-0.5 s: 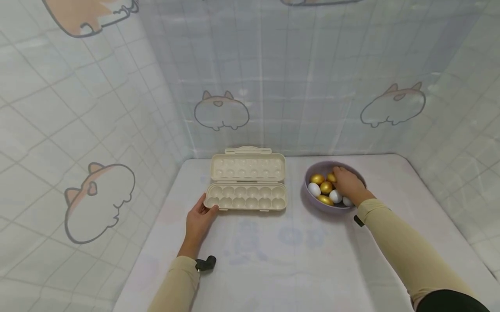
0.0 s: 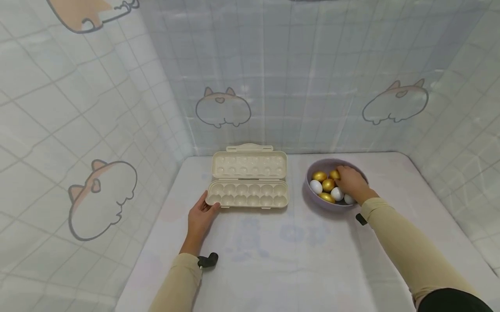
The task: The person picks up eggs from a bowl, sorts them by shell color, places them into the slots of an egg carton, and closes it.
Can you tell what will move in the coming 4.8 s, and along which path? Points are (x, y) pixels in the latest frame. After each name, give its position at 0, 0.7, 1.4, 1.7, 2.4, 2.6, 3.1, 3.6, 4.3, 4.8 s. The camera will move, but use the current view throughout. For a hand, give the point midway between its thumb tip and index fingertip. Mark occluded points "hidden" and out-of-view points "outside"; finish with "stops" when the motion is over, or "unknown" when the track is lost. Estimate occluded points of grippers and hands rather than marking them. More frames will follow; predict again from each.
golden egg: (335, 174) (338, 165) (328, 156) (323, 154) (309, 153) (304, 154) (291, 155) (283, 157) (276, 158) (272, 159)
right hand: (332, 175) (335, 167) (323, 157) (318, 155) (303, 154) (298, 155) (285, 157) (277, 159) (271, 159) (267, 160)

